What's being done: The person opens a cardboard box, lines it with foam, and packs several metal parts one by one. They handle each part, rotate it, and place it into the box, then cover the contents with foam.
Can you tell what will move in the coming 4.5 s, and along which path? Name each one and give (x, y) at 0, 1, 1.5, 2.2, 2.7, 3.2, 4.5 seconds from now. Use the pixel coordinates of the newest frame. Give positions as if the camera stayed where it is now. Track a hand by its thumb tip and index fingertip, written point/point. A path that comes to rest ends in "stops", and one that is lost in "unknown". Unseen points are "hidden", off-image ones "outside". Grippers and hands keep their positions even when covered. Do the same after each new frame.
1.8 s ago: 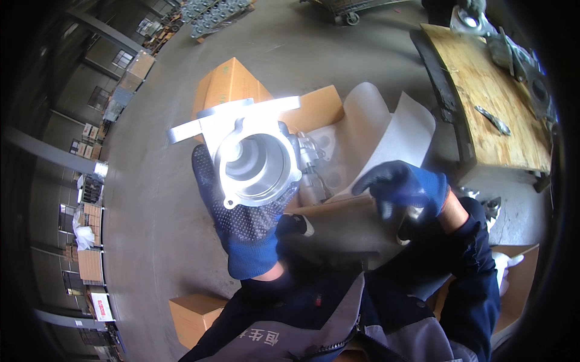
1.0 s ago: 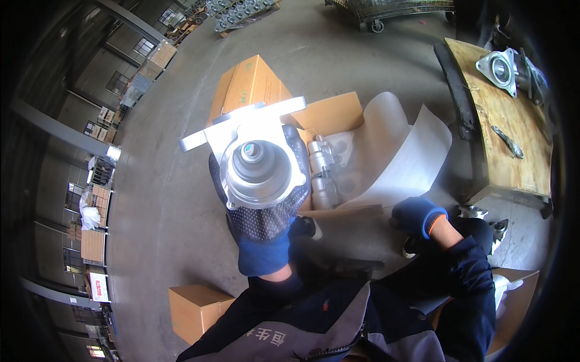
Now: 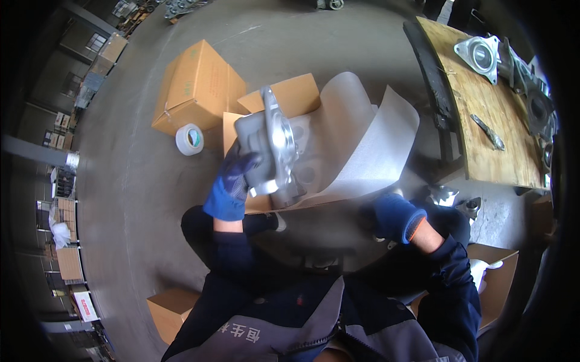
silver flanged metal housing: (268, 143) (319, 129) (319, 131) (320, 129) (314, 130) stops
silver flanged metal housing: (479, 56) (479, 56) (479, 56) (479, 56) (479, 56) (478, 57) (191, 177)
left hand: (254, 158)/(257, 137) (334, 140)/(310, 119) (328, 150)/(318, 128) (317, 142)/(311, 134) (320, 147)/(307, 123) (288, 158)/(272, 135) (191, 178)/(218, 145)
right hand: (361, 225)/(365, 217) (360, 226)/(367, 222) (359, 227)/(365, 225) (354, 228)/(359, 224) (403, 142)/(393, 127) (457, 50)/(466, 37) (366, 200)/(370, 207)

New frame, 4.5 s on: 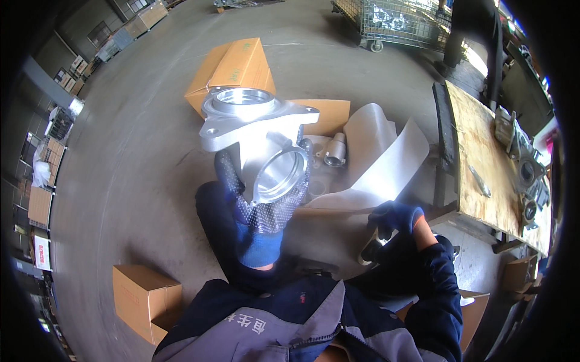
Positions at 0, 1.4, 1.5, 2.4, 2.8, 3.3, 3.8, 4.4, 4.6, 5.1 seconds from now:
silver flanged metal housing: (261, 140) (280, 123) (284, 123) (304, 148) (326, 185) (332, 187) (335, 186) hidden hidden hidden
white foam sheet: (376, 158) (376, 158) (376, 158) (373, 159) (382, 163) (386, 168) (385, 163) (316, 140) (311, 150) (310, 171)
left hand: (253, 143)/(285, 126) (274, 121)/(303, 112) (275, 118)/(301, 109) (312, 151)/(310, 144) (332, 194)/(320, 189) (337, 198)/(325, 185) (332, 176)/(327, 175) (303, 148)/(300, 128) (303, 176)/(300, 175) (293, 178)/(289, 174)
right hand: (370, 218)/(370, 225) (370, 216)/(368, 222) (371, 217)/(369, 223) (371, 209)/(367, 211) (370, 218)/(368, 219) (369, 227)/(367, 227) (387, 229)/(390, 235) (293, 204)/(290, 195) (298, 193)/(302, 192) (302, 147)/(313, 140)

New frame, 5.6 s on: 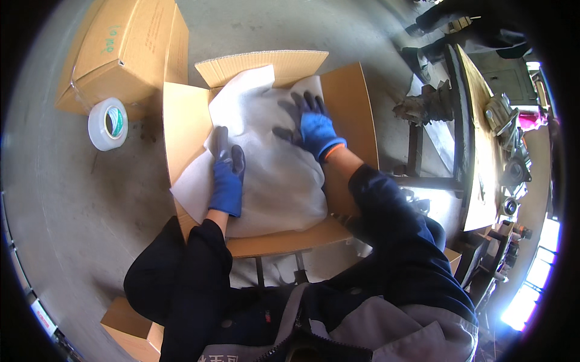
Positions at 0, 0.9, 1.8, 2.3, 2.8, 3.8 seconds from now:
white foam sheet: (265, 161) (266, 160) (271, 163) (280, 163) (280, 170) (280, 169)
left hand: (224, 149)/(222, 140) (248, 154)/(244, 131) (284, 127)/(265, 102) (288, 138)/(271, 110) (290, 129)/(278, 103) (284, 115)/(276, 94)
right hand: (276, 126)/(282, 106) (302, 139)/(286, 117) (300, 134)/(297, 102) (312, 133)/(322, 107) (313, 138)/(314, 117) (308, 140)/(310, 121)

